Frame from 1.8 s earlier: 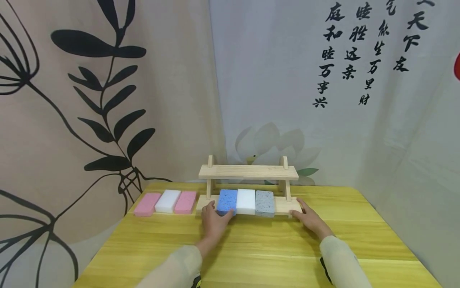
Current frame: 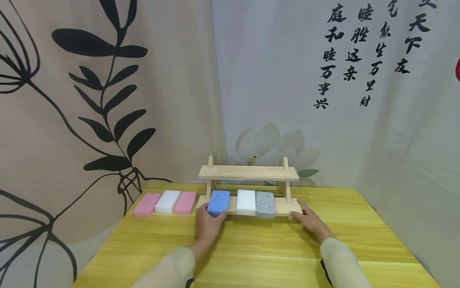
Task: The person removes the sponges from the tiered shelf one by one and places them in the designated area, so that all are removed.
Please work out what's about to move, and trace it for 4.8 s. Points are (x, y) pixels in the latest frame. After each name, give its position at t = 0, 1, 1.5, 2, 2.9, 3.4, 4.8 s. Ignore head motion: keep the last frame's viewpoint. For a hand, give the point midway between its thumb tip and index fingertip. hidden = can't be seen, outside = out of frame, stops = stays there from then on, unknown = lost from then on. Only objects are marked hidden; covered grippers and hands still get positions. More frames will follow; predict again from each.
blue sponge: (218, 202) (190, 210) (182, 218) (178, 224) (179, 228) stops
left hand: (214, 208) (184, 215) (175, 224) (171, 230) (169, 226) (175, 214) (218, 195)

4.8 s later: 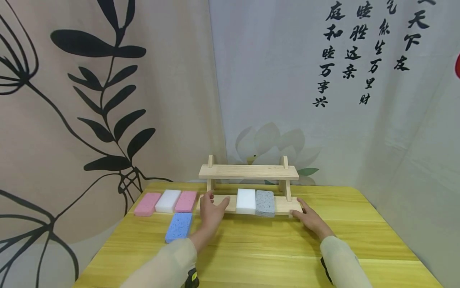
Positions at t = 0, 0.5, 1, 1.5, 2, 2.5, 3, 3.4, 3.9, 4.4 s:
white sponge: (246, 201) (246, 201) (246, 200) (246, 199) (246, 199) (245, 199) (244, 198) (238, 196) (235, 196) (227, 196)
left hand: (218, 194) (228, 192) (237, 198) (241, 202) (244, 204) (242, 204) (240, 203) (234, 201) (231, 201) (223, 200)

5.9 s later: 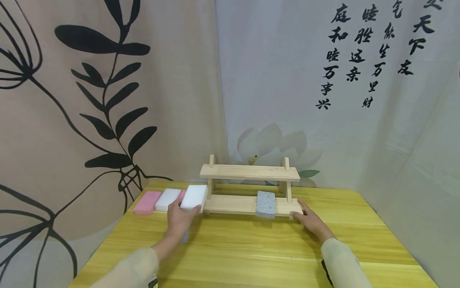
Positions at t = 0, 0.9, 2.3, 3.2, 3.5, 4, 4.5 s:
white sponge: (193, 198) (167, 204) (157, 225) stops
left hand: (187, 202) (159, 210) (150, 229) (148, 219) (155, 214) (176, 204) (209, 194)

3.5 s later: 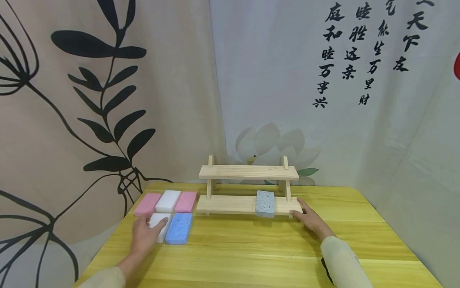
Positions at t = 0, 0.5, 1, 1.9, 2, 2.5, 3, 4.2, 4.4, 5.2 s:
gray sponge: (265, 204) (265, 204) (265, 204) (265, 204) (265, 204) (265, 203) (265, 203) (262, 202) (261, 202) (254, 198)
left hand: (154, 216) (175, 205) (208, 195) (246, 196) (249, 198) (259, 205) (262, 206) (258, 206) (257, 205) (250, 202)

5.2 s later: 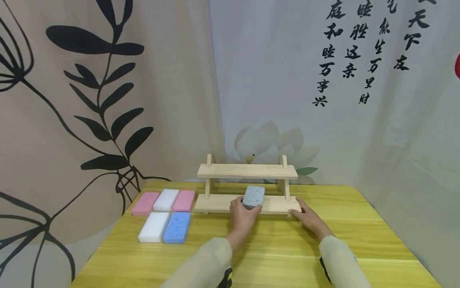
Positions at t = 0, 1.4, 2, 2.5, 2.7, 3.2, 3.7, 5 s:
gray sponge: (253, 197) (238, 196) (225, 198) (208, 198) (201, 198) (183, 200) (167, 202) (133, 217)
left hand: (249, 202) (234, 201) (219, 201) (202, 202) (194, 202) (176, 203) (158, 206) (122, 220)

